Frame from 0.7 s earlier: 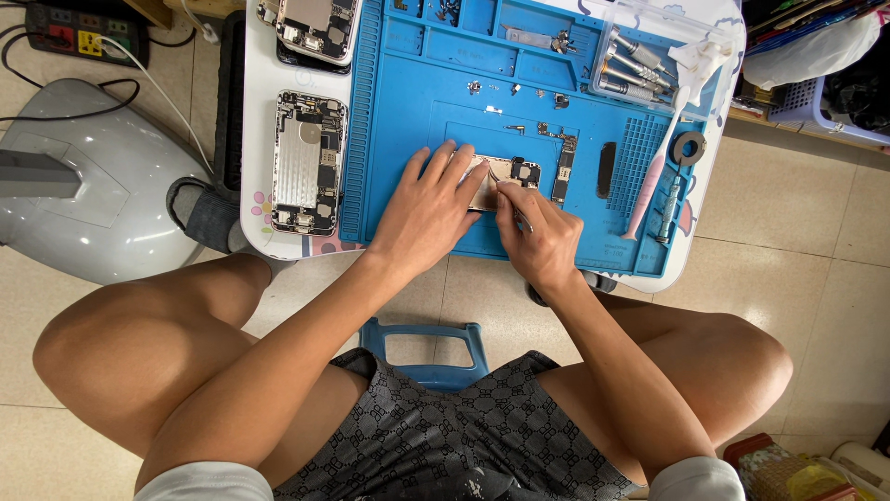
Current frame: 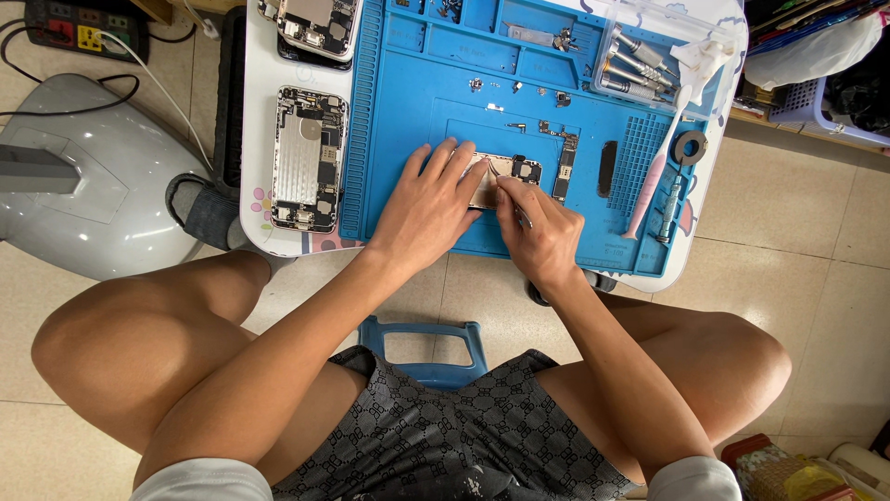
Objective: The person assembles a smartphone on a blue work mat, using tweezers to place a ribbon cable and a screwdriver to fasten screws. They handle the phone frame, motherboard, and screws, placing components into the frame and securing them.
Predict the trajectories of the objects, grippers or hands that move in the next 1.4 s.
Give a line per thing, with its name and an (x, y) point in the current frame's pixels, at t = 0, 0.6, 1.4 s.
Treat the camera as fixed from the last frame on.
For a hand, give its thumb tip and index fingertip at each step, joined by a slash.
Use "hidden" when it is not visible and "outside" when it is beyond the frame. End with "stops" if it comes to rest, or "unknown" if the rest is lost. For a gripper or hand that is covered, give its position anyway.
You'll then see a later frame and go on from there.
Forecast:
metal tweezers: (510, 198) (512, 197) (571, 146)
right hand: (504, 190)/(498, 181) (505, 189)/(499, 182) (576, 172)/(559, 167)

